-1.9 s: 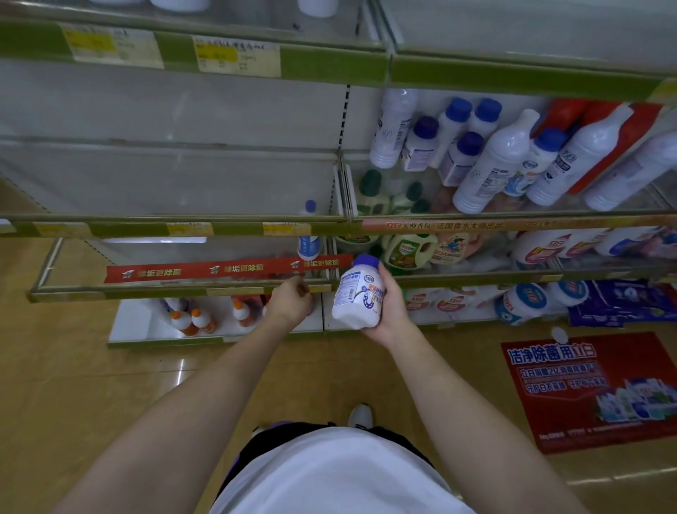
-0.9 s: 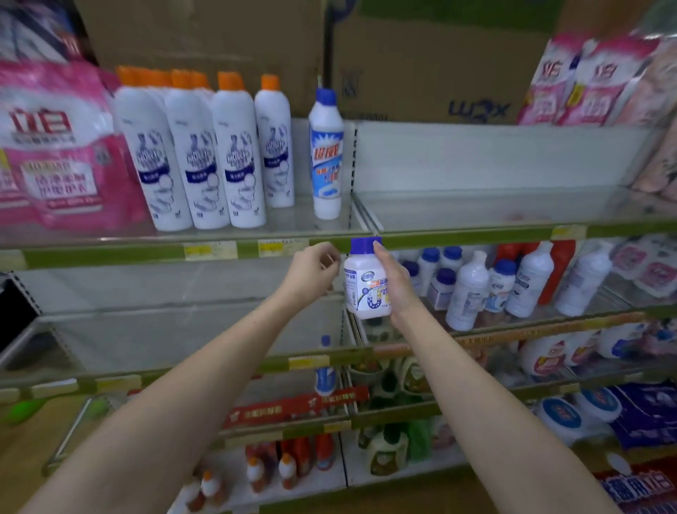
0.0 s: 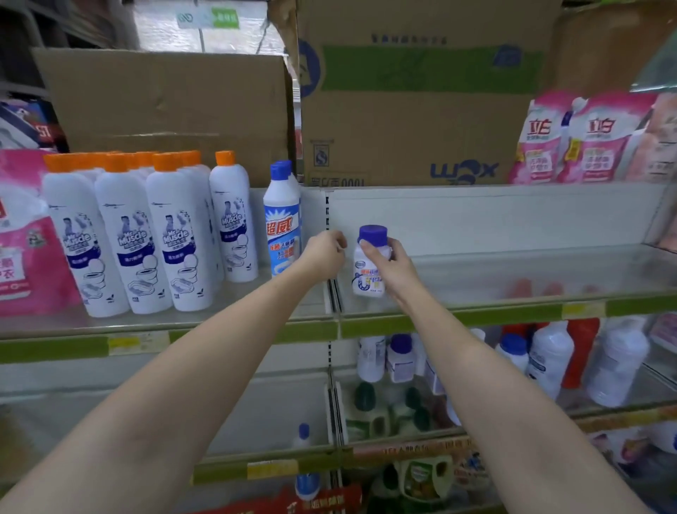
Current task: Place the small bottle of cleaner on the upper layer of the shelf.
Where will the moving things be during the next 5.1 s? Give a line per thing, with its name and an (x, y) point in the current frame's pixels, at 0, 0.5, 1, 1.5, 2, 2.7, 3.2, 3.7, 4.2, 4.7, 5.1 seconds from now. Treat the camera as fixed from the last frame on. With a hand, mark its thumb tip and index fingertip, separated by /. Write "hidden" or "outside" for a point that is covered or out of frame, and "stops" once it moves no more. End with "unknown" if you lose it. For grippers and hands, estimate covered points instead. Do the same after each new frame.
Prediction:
small white bottle with purple cap: (370, 262) (352, 241) (344, 238) stops
small white bottle with purple cap: (401, 358) (401, 358) (401, 358) (401, 358) (401, 358) (401, 358) (401, 358) (407, 357) (410, 362) (415, 366) (400, 380)
left hand: (337, 249)/(342, 244) (332, 241)/(331, 241) (328, 244)/(327, 244) (338, 261)/(335, 259) (342, 331)/(332, 338) (385, 378)/(386, 380) (403, 362)/(397, 352) (406, 358)/(400, 338) (404, 368)/(402, 346) (412, 367)/(409, 348) (398, 375)/(388, 357)
right hand: (359, 239)/(371, 241) (349, 243)/(369, 242) (342, 247)/(358, 240) (374, 259)/(376, 257) (383, 322)/(384, 325) (418, 397)/(418, 393) (420, 380)/(417, 370) (418, 380)/(417, 372) (421, 382)/(420, 371) (420, 380)/(421, 382) (423, 388)/(422, 382)

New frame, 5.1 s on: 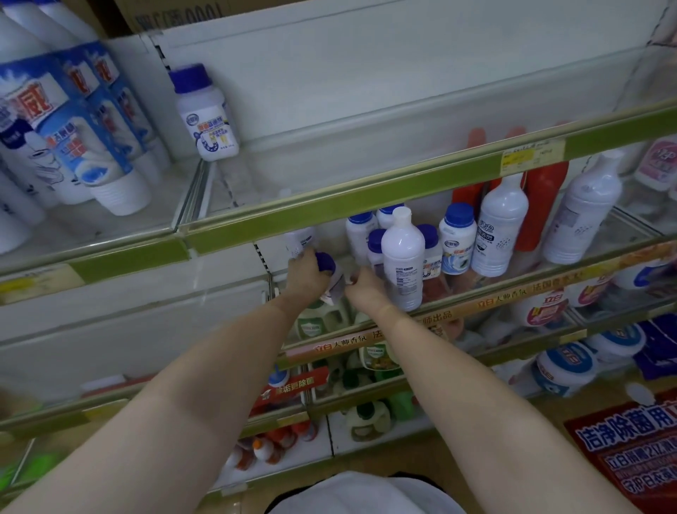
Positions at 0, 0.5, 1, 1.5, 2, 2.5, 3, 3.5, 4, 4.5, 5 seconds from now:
small white bottle with purple cap: (330, 279) (293, 299) (268, 340) (241, 372) (230, 364) (216, 349) (187, 299) (158, 204) (183, 153) (194, 136) (203, 128)
left hand: (325, 274)/(314, 257) (266, 277)/(268, 283) (234, 335)/(255, 334) (222, 332)/(223, 356) (220, 328)/(236, 339) (200, 313)/(212, 322) (148, 255)/(178, 266) (112, 135)/(122, 145) (162, 96)/(160, 93) (174, 87)/(174, 99) (180, 81)/(178, 105)
right hand: (349, 285)/(351, 279) (313, 298)/(321, 295) (283, 316)/(295, 316) (267, 333)/(271, 338) (260, 326)/(263, 333) (246, 308)/(250, 308) (201, 218)/(191, 226) (207, 153)/(205, 160) (229, 132)/(221, 137) (253, 130)/(253, 135) (252, 131)/(253, 138)

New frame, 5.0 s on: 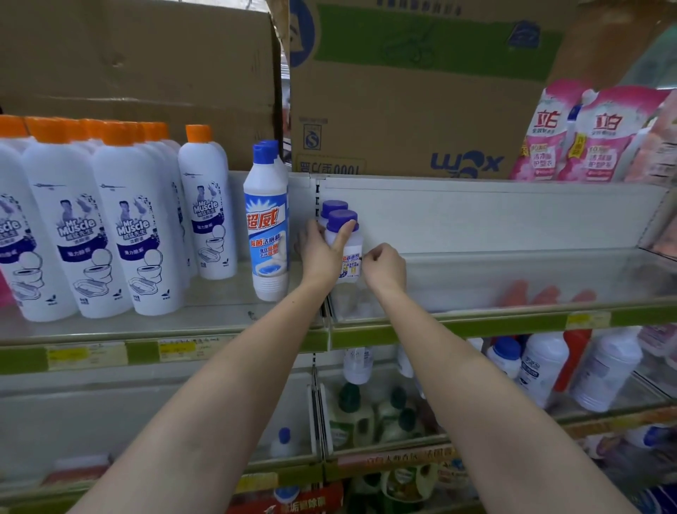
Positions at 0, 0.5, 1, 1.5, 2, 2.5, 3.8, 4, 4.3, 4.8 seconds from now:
small white bottle with purple cap: (428, 376) (428, 376) (428, 376) (428, 376) (428, 376) (428, 376) (436, 359) (417, 367) (387, 379) (336, 401)
left hand: (355, 220)/(330, 228) (340, 256)/(326, 254) (374, 302)/(364, 317) (355, 391)/(353, 400) (370, 386)/(367, 383) (388, 368)/(384, 369) (391, 366)/(394, 371) (389, 365)/(385, 365) (364, 373)/(361, 369) (317, 387)/(315, 393)
right hand: (374, 255)/(370, 259) (387, 263)/(383, 262) (417, 291)/(410, 294) (406, 391)/(402, 389) (407, 393)/(403, 389) (418, 372)/(417, 363) (420, 373)/(426, 348) (419, 371)/(416, 347) (389, 385)/(389, 377) (331, 399)/(341, 386)

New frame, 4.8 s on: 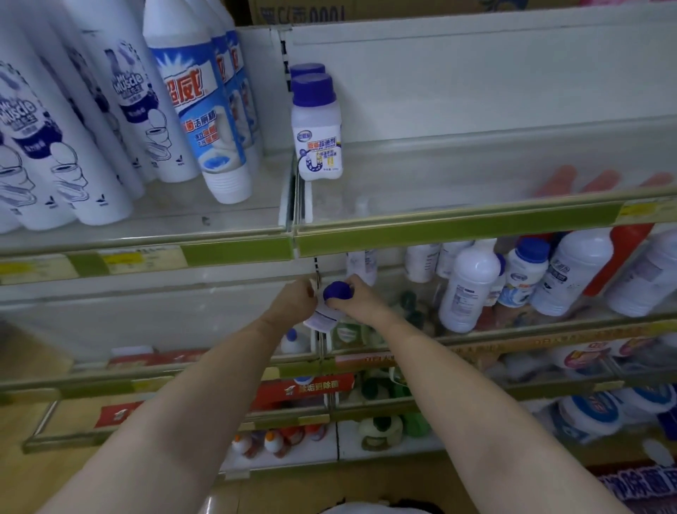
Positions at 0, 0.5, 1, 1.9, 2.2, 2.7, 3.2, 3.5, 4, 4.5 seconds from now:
small white bottle with purple cap: (329, 307) (314, 321) (317, 320) (359, 380) (369, 392) (401, 387) (396, 365) (389, 354) (376, 267) (318, 160)
left hand: (311, 294)/(310, 299) (276, 312)/(277, 309) (269, 310)/(265, 307) (308, 351)/(309, 349) (324, 376)/(322, 371) (336, 373)/(333, 366) (332, 363)/(330, 360) (330, 349)/(330, 351) (286, 238)/(279, 263) (263, 170)/(255, 184)
right hand: (323, 305)/(337, 292) (315, 296)/(332, 301) (343, 307)/(334, 315) (365, 340)/(354, 358) (398, 353)/(366, 368) (424, 350)/(385, 366) (424, 329)/(381, 344) (401, 323)/(375, 337) (382, 235)/(366, 247) (291, 142)/(329, 128)

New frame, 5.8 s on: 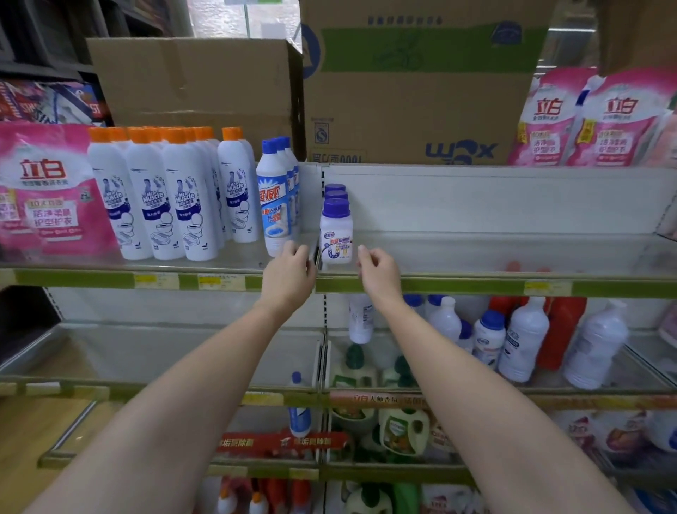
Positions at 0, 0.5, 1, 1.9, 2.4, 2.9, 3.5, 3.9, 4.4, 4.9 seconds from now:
small white bottle with purple cap: (464, 336) (464, 336) (464, 336) (464, 336) (454, 336) (460, 359) (386, 375) (323, 375) (283, 358) (274, 364)
left hand: (311, 259)/(304, 266) (313, 349)/(309, 357) (365, 357)/(362, 362) (412, 338)/(410, 343) (413, 345)/(411, 349) (404, 358)/(404, 358) (373, 394)/(379, 372) (323, 408)/(332, 372) (291, 345)/(300, 361) (281, 343)/(290, 362)
right hand: (362, 248)/(358, 268) (378, 353)/(377, 368) (427, 362)/(427, 365) (451, 348)/(451, 352) (450, 341)/(461, 322) (457, 342)/(477, 345) (386, 354)/(405, 359) (334, 339)/(356, 353) (331, 345)/(330, 366) (316, 343)/(318, 364)

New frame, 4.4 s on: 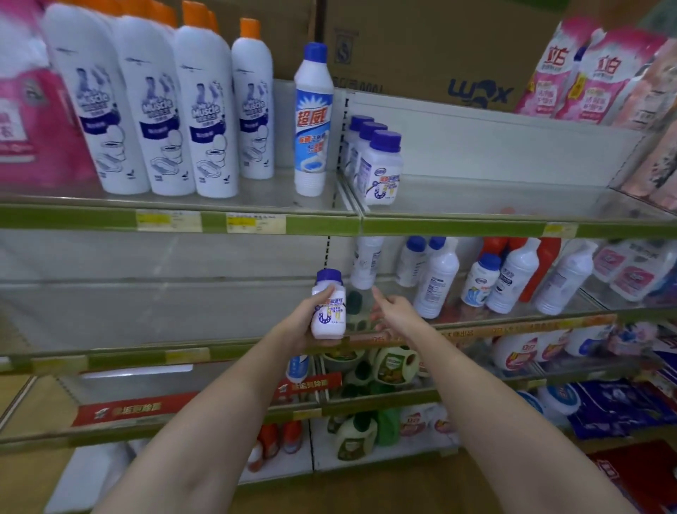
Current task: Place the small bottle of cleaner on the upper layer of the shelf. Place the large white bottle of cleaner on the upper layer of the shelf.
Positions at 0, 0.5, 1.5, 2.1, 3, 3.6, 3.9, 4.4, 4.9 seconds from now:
small white bottle with purple cap: (328, 305) (318, 312) (419, 277) (477, 171) (401, 161) (386, 155) (391, 152) stops
left hand: (337, 291)/(342, 308) (326, 290)/(328, 310) (444, 267)/(421, 263) (521, 163)/(466, 143) (407, 153)/(408, 128) (394, 150)/(402, 114) (409, 143)/(400, 120) (469, 188)/(461, 193) (462, 308)/(452, 306)
right hand: (374, 289)/(371, 310) (358, 288)/(357, 310) (443, 256)/(437, 270) (481, 176)/(478, 189) (417, 168)/(416, 171) (410, 161)/(408, 163) (422, 162)/(420, 166) (472, 193)/(474, 195) (491, 287)/(490, 292)

